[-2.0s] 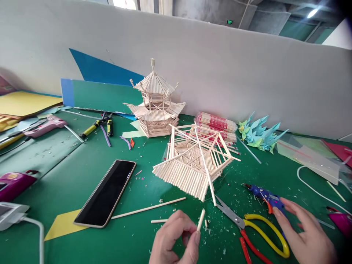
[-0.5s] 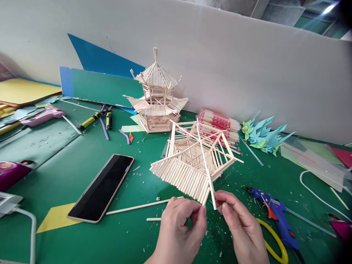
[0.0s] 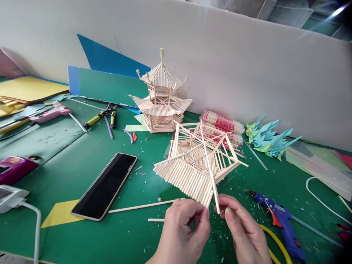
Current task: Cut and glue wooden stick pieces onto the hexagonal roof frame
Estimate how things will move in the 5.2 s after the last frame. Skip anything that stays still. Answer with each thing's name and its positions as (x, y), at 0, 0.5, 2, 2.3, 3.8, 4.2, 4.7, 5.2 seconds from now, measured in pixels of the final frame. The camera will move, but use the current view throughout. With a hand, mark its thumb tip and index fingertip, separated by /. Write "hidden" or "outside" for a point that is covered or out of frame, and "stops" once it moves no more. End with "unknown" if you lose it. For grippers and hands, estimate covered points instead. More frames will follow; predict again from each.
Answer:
left hand: (203, 209)/(205, 227) (203, 208)/(206, 226) (203, 211)/(208, 216) (203, 211)/(208, 218) (203, 209)/(207, 216) (203, 209)/(207, 216) (206, 213)/(208, 221) (206, 210)/(210, 220)
right hand: (226, 210)/(217, 203) (225, 210)/(218, 202) (223, 209)/(217, 201) (221, 210)/(215, 203) (218, 213)/(215, 202) stops

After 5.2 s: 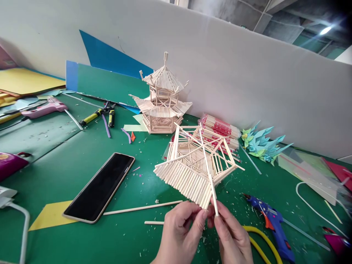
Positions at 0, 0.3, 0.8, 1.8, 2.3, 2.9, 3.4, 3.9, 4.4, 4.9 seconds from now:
medium-length wooden stick: (155, 223) (155, 223) (155, 223) (189, 237) (216, 248) (208, 225) (201, 226) (202, 225) (204, 223) (206, 220)
left hand: (206, 212)/(209, 223) (206, 210)/(209, 220) (158, 234)/(165, 228) unknown
right hand: (216, 218)/(215, 204) (216, 218)/(215, 204) (228, 232)/(227, 227) unknown

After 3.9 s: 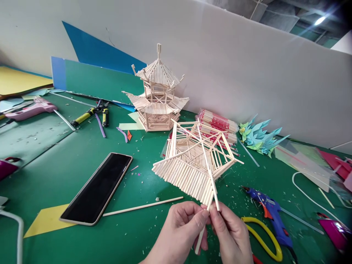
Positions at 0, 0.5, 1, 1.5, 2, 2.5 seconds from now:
medium-length wooden stick: (204, 224) (205, 222) (206, 219) (206, 221) (206, 226) (193, 237)
left hand: (213, 208)/(209, 230) (211, 205)/(212, 220) (210, 204)/(212, 216) (210, 203)/(211, 216) (210, 208)/(208, 222) (196, 235)/(192, 245)
right hand: (210, 209)/(204, 220) (215, 209)/(206, 208) (215, 208)/(206, 205) (215, 209)/(206, 207) (216, 211)/(208, 210) (259, 236)/(257, 224)

